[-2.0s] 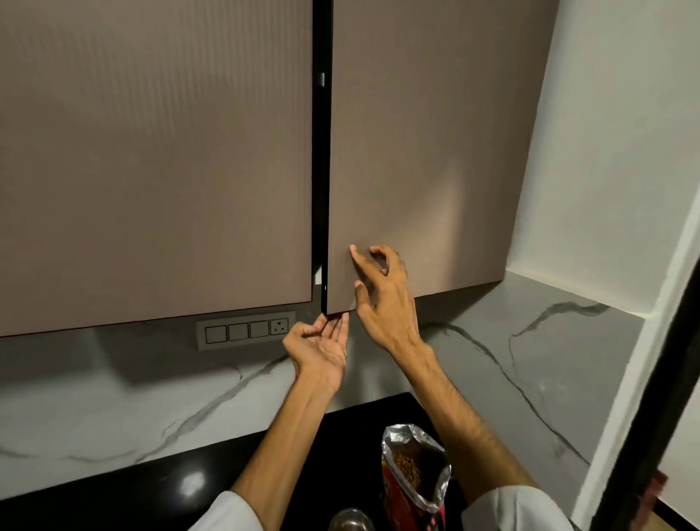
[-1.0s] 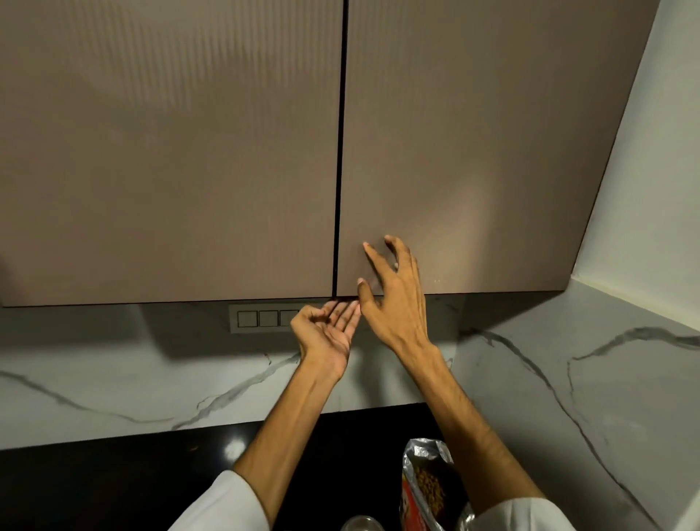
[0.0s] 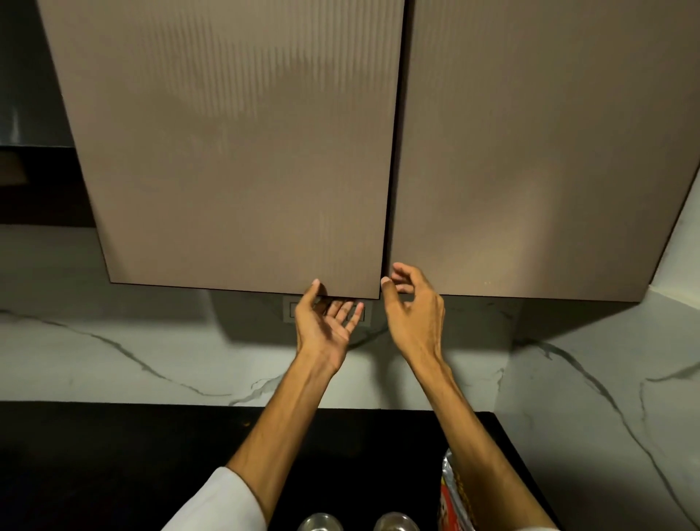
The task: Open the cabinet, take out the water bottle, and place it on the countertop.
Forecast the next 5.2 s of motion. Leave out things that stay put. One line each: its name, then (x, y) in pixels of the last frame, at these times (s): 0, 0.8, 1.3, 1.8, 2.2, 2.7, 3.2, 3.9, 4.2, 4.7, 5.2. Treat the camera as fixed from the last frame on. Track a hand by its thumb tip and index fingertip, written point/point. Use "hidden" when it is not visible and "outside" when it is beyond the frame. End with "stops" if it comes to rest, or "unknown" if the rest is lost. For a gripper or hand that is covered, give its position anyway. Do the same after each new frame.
brown cabinet door (left-hinged): (235, 142) (219, 124) (164, 117) (65, 124) outside outside outside outside stops
left hand: (327, 283)/(338, 287) (295, 338)/(309, 341) (208, 395)/(234, 383) outside/(61, 456) outside outside outside outside outside/(18, 421) (189, 265)/(205, 270) (244, 208)/(231, 199)
right hand: (388, 276)/(396, 263) (349, 293)/(362, 273) (226, 363)/(257, 333) outside outside unknown

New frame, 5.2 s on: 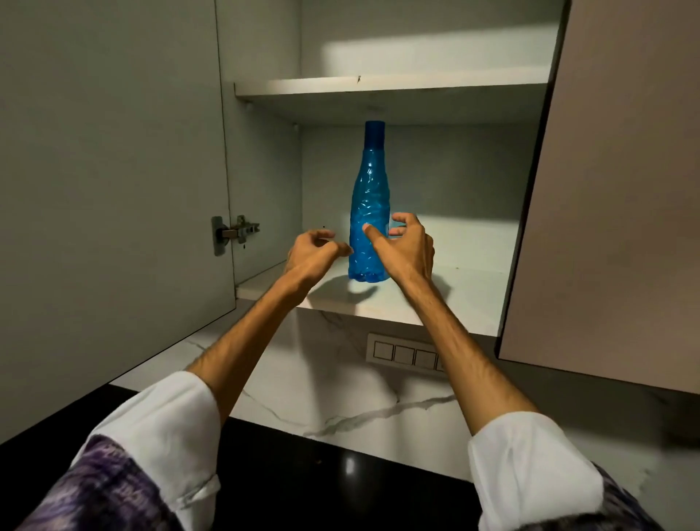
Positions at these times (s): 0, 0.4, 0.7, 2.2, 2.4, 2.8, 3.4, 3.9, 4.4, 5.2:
blue plastic water bottle: (370, 210) (370, 210) (372, 207) (277, 244) (262, 274) (242, 361) (263, 463) (286, 508) (301, 527) outside
left hand: (349, 247)/(336, 236) (373, 255)/(345, 231) (386, 259)/(361, 239) (300, 323)/(267, 281) (288, 356)/(254, 306) (270, 441)/(235, 384) outside/(254, 488) outside/(277, 530) outside outside
right hand: (367, 222)/(394, 213) (354, 206)/(396, 197) (349, 213)/(382, 201) (241, 258)/(292, 233) (221, 293)/(278, 263) (206, 385)/(260, 348) (228, 491)/(281, 444) outside/(300, 494) outside/(309, 515) outside/(319, 526)

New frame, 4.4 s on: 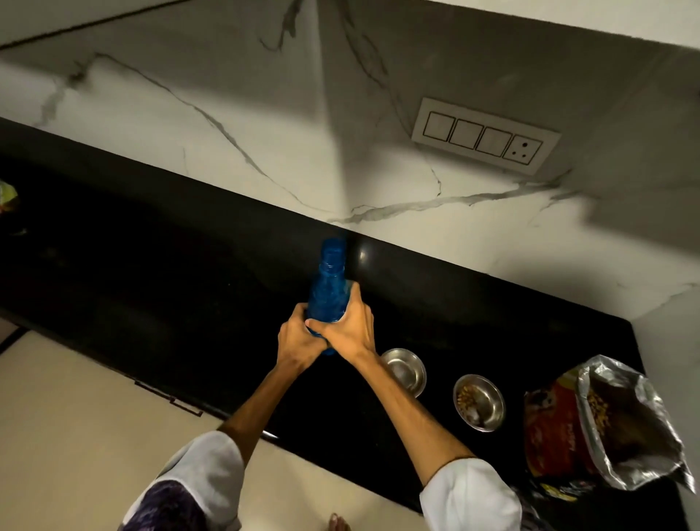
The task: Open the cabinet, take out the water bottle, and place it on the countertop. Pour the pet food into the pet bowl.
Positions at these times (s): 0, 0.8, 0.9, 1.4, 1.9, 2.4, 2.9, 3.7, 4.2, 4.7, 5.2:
brown cabinet door (left-hinged): (55, 14) (55, 14) (55, 14) (55, 14) (55, 14) (55, 14) (55, 14) (55, 14) outside hidden hidden
blue plastic water bottle: (329, 298) (337, 305) (337, 304) (330, 326) stops
left hand: (338, 336)/(315, 311) (344, 341)/(324, 321) (345, 341)/(324, 319) (330, 359)/(302, 326) (325, 363)/(302, 334) (270, 336)/(277, 324) (158, 284)/(185, 272) outside unknown
right hand: (305, 324)/(337, 289) (315, 332)/(345, 298) (314, 332)/(345, 297) (320, 343)/(360, 300) (322, 344)/(359, 306) (312, 316)/(327, 294) (203, 267)/(209, 236) unknown

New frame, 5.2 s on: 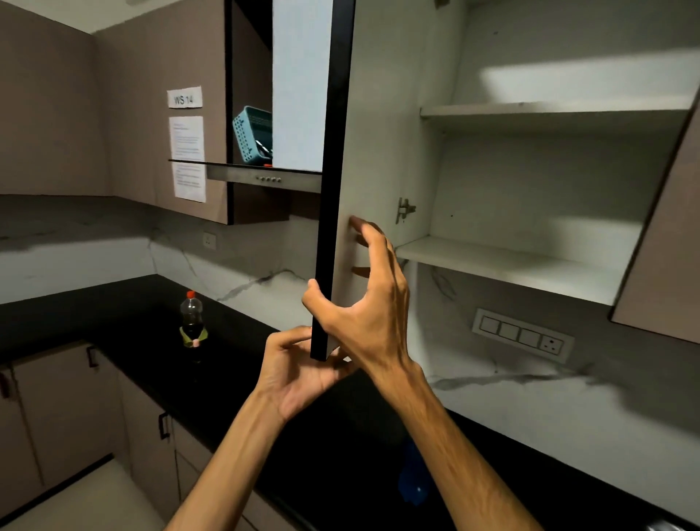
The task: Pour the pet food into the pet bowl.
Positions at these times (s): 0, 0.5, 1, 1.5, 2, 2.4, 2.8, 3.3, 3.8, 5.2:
brown cabinet door (left-hinged): (370, 164) (437, 180) (491, 178) (505, 174) (501, 174) (498, 176) (501, 178) (504, 188) stops
left hand: (327, 334)/(338, 320) (428, 353)/(429, 341) (533, 357)/(512, 345) (571, 341)/(546, 321) (589, 321)/(553, 313) (588, 314)/(558, 307) (588, 313)/(554, 307) (588, 318)/(564, 314) (586, 338)/(589, 339) (575, 478)/(573, 494)
right hand: (313, 280)/(356, 224) (444, 286)/(472, 244) (564, 294)/(611, 257) (611, 288)/(672, 248) (623, 273)/(656, 238) (622, 268)/(653, 234) (621, 267)/(652, 233) (620, 277)/(649, 243) (620, 316)/(623, 307) (626, 510)/(629, 504)

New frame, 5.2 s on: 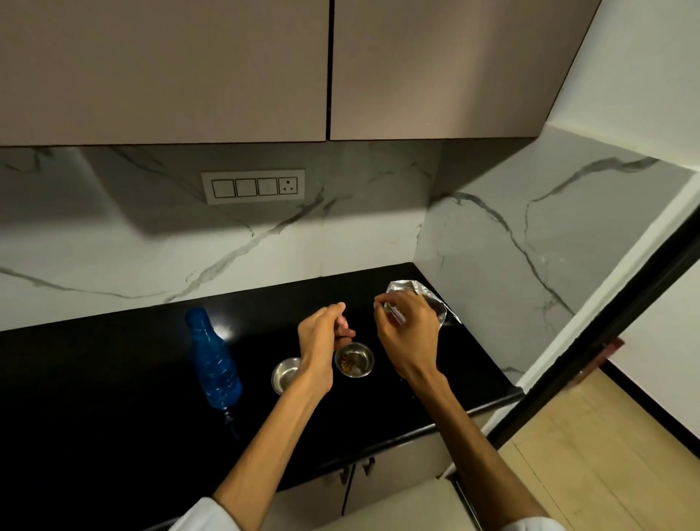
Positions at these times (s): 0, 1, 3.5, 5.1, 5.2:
red pet food bag: (416, 307) (416, 307) (437, 323) (420, 329) (419, 330)
left hand: (343, 305)/(345, 321) (403, 352)/(400, 347) (402, 334)/(422, 331) unknown
right hand: (378, 306)/(378, 299) (449, 342)/(446, 337) (414, 319)/(413, 328) (398, 327)/(405, 328) (396, 329)/(403, 328)

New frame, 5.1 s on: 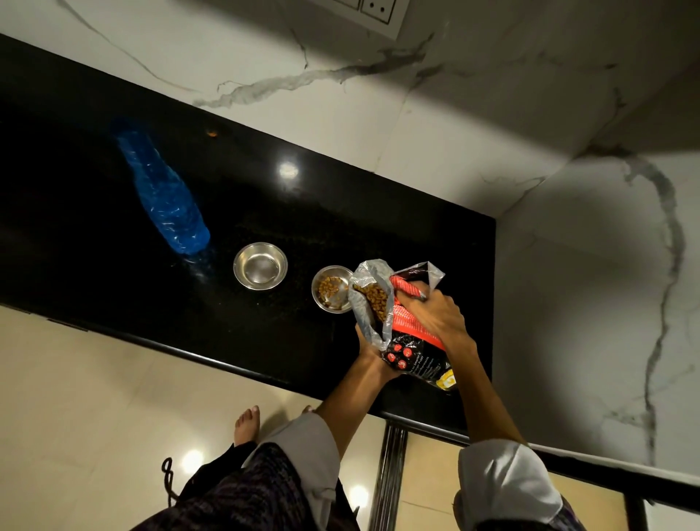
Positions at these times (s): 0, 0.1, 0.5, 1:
right hand: (399, 290)/(411, 293) (395, 290)/(408, 293) (376, 295)/(402, 306) (377, 290)/(397, 300)

